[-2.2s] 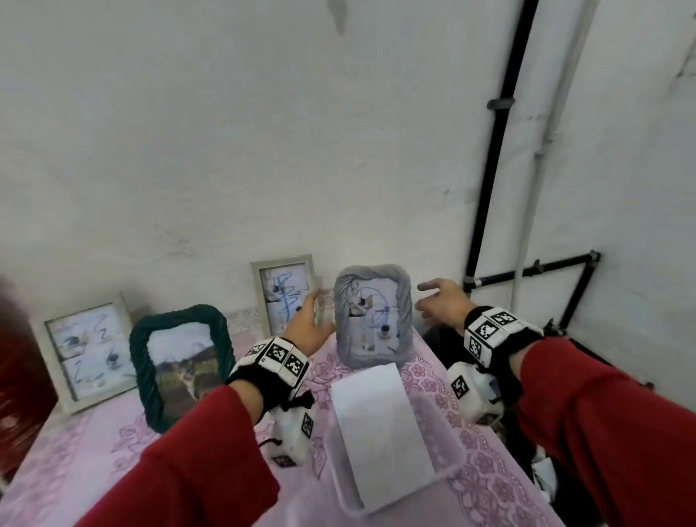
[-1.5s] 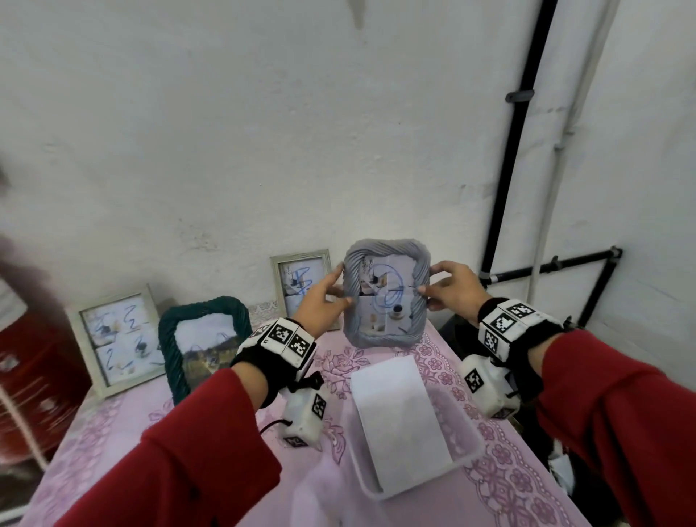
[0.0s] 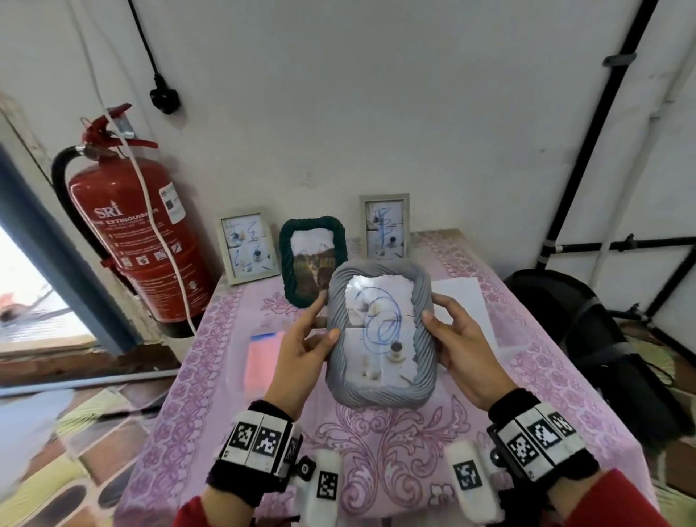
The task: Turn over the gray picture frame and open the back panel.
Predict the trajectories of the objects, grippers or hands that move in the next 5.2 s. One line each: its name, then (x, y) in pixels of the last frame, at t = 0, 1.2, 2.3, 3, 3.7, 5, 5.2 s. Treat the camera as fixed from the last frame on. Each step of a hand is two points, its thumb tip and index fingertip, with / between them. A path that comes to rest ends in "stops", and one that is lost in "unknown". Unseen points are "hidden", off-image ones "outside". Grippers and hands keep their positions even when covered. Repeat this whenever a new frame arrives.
gray picture frame: (381, 332) (361, 324) (368, 375) (369, 379) stops
brown back panel with stand: hidden (368, 328) (369, 375) stops
left hand: (335, 331)/(326, 290) (348, 337)/(342, 303) (341, 394)/(322, 368) (338, 407)/(322, 379) (334, 409)/(322, 380) (337, 381)/(329, 355) (342, 346)/(336, 327)
right hand: (423, 312)/(415, 296) (396, 323)/(382, 303) (407, 393)/(406, 360) (400, 404)/(405, 366) (407, 401)/(408, 366) (406, 348)/(404, 331) (397, 336)/(402, 320)

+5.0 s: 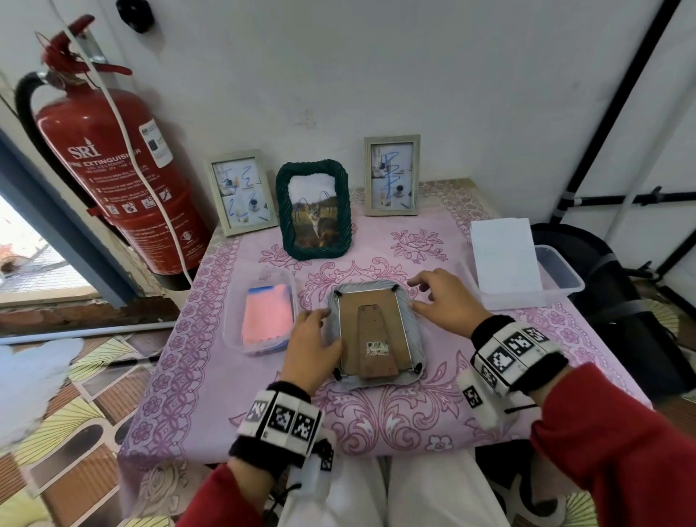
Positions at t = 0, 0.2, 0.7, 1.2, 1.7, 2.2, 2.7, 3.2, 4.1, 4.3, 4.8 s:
small clear tub with pink cloth: (263, 313) (263, 313) (263, 313) (263, 313) (263, 313) (229, 323) (209, 322) (202, 316) (210, 316) stops
left hand: (339, 335)/(330, 309) (344, 300)/(338, 280) (341, 289)/(335, 287) (340, 292)/(337, 285) (330, 295)/(338, 283) (282, 321)/(292, 283) (245, 315)/(259, 290) (251, 298)/(246, 285) (387, 343)/(357, 342) (383, 343)/(356, 340) (371, 343)/(337, 313)
right hand: (411, 303)/(409, 285) (402, 290)/(408, 274) (392, 287)/(399, 285) (395, 291)/(396, 286) (399, 293)/(398, 285) (406, 319)/(405, 287) (407, 318)/(405, 287) (407, 317)/(405, 287) (403, 320)/(405, 286) (404, 321)/(406, 287) (399, 319)/(397, 292)

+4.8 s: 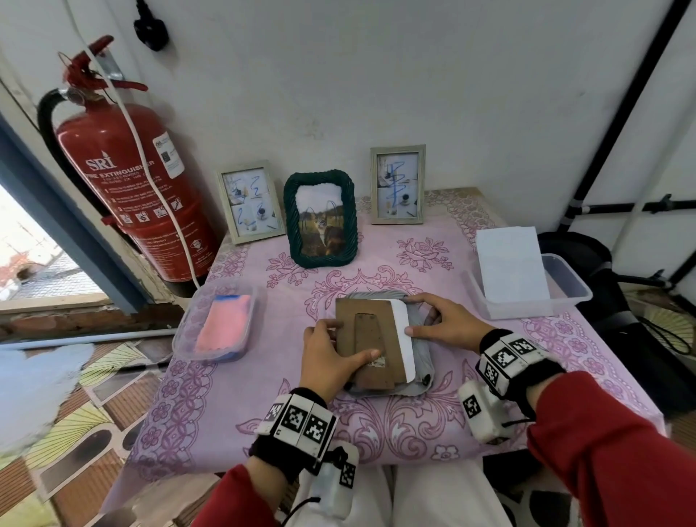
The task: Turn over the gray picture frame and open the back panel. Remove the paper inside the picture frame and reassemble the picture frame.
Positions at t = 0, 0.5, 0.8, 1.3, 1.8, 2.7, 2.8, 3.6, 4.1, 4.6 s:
brown back panel with stand: (370, 342) (323, 343) (296, 349) (298, 355) (296, 353) (285, 354) stops
white-backed rounded picture paper: (405, 339) (405, 339) (405, 339) (405, 339) (405, 339) (380, 342) (381, 341) (369, 328) (362, 328) (371, 313)
left hand: (376, 351)/(343, 321) (328, 349)/(297, 315) (294, 358)/(264, 330) (299, 363)/(283, 344) (315, 365)/(304, 334) (367, 351)/(344, 336) (367, 351)/(343, 337) (349, 339)/(333, 333) (343, 336)/(325, 328) (350, 326)/(334, 316)

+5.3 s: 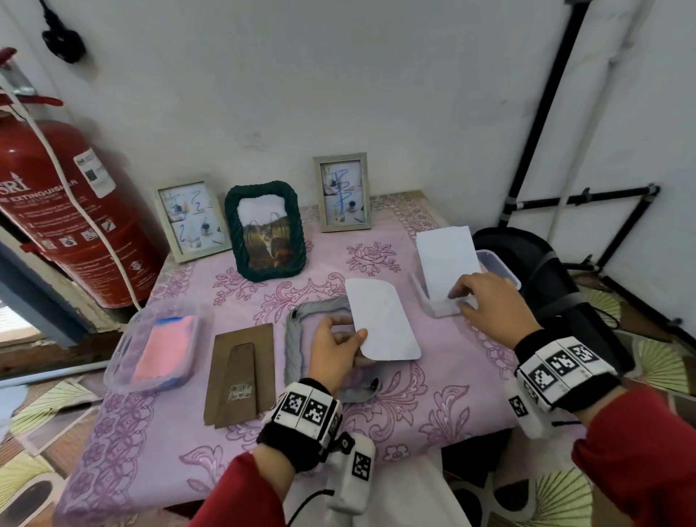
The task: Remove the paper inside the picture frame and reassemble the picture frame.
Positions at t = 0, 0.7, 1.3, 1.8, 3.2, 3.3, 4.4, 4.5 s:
white-backed rounded picture paper: (382, 318) (428, 332) (422, 333) stops
glossy white rounded paper: hidden hidden hidden hidden (433, 222) (431, 222) (322, 294) (325, 306)
white rectangular paper sheet: (448, 261) (452, 270) (451, 272) (451, 277) (461, 275) (458, 275) (449, 276) (449, 276)
left hand: (362, 331)/(351, 323) (409, 345)/(398, 335) (408, 309)/(411, 304) (427, 279)/(416, 258) (409, 238)/(406, 231) (404, 227)/(400, 220) (295, 296)/(286, 273) (294, 314)/(287, 283)
right hand: (460, 304)/(450, 297) (466, 308)/(452, 307) (458, 293)/(458, 298) (467, 275)/(483, 255) (465, 249)/(480, 221) (455, 234)/(466, 208) (343, 289)/(350, 264) (344, 302)/(350, 271)

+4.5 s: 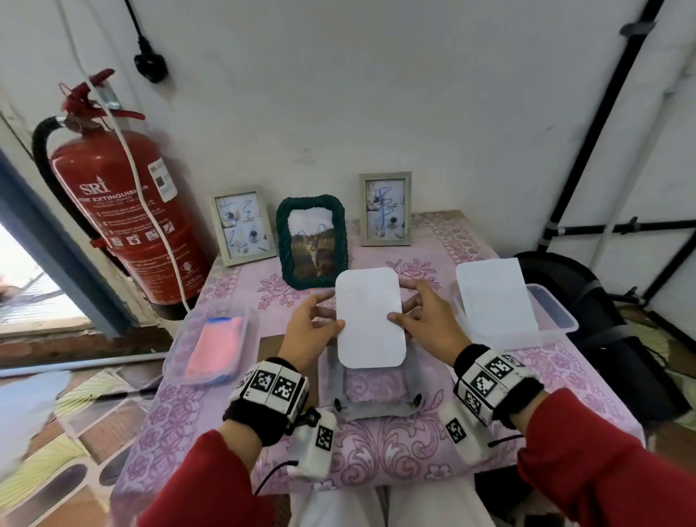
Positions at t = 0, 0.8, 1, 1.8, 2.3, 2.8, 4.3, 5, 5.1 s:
gray picture frame: (374, 377) (374, 377) (374, 377) (373, 363) (373, 365) (374, 364) (381, 366) stops
brown back panel with stand: (271, 348) (271, 348) (271, 348) (286, 371) (285, 373) (296, 371) (370, 353) (375, 360) (375, 361)
glossy white rounded paper: (370, 317) (374, 360) (374, 362) (374, 362) (374, 362) (374, 362) (374, 362) hidden hidden
left hand: (340, 323)/(334, 292) (349, 364)/(336, 334) (351, 364)/(340, 336) (309, 357)/(306, 340) (303, 380)/(268, 364) (301, 368)/(274, 354) (344, 349)/(334, 331) (354, 358)/(340, 338) (353, 358)/(338, 339)
right hand: (390, 315)/(396, 285) (390, 363)/(386, 328) (390, 365)/(388, 328) (401, 356)/(395, 328) stops

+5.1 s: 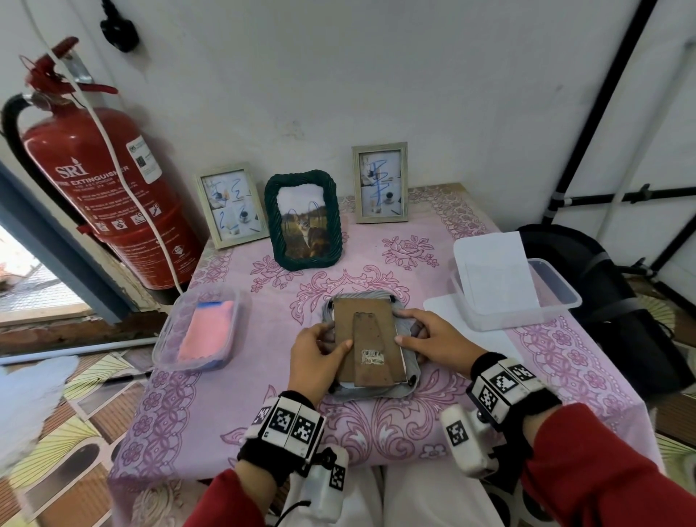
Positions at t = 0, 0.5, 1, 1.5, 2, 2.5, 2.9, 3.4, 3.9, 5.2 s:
left hand: (347, 340)/(332, 320) (343, 348)/(331, 328) (333, 342)/(326, 328) (342, 335)/(327, 309) (341, 337)/(326, 308) (340, 337)/(328, 308) (341, 337)/(328, 308) (343, 337)/(335, 309) (343, 337)/(330, 305) (337, 386)/(330, 374)
right hand: (396, 338)/(392, 311) (395, 338)/(391, 311) (394, 327)/(396, 308) (391, 323)/(396, 300) (392, 324)/(393, 301) (392, 324)/(391, 300) (392, 325)/(387, 294) (392, 324)/(386, 294) (392, 324)/(385, 294) (406, 380)/(409, 371)

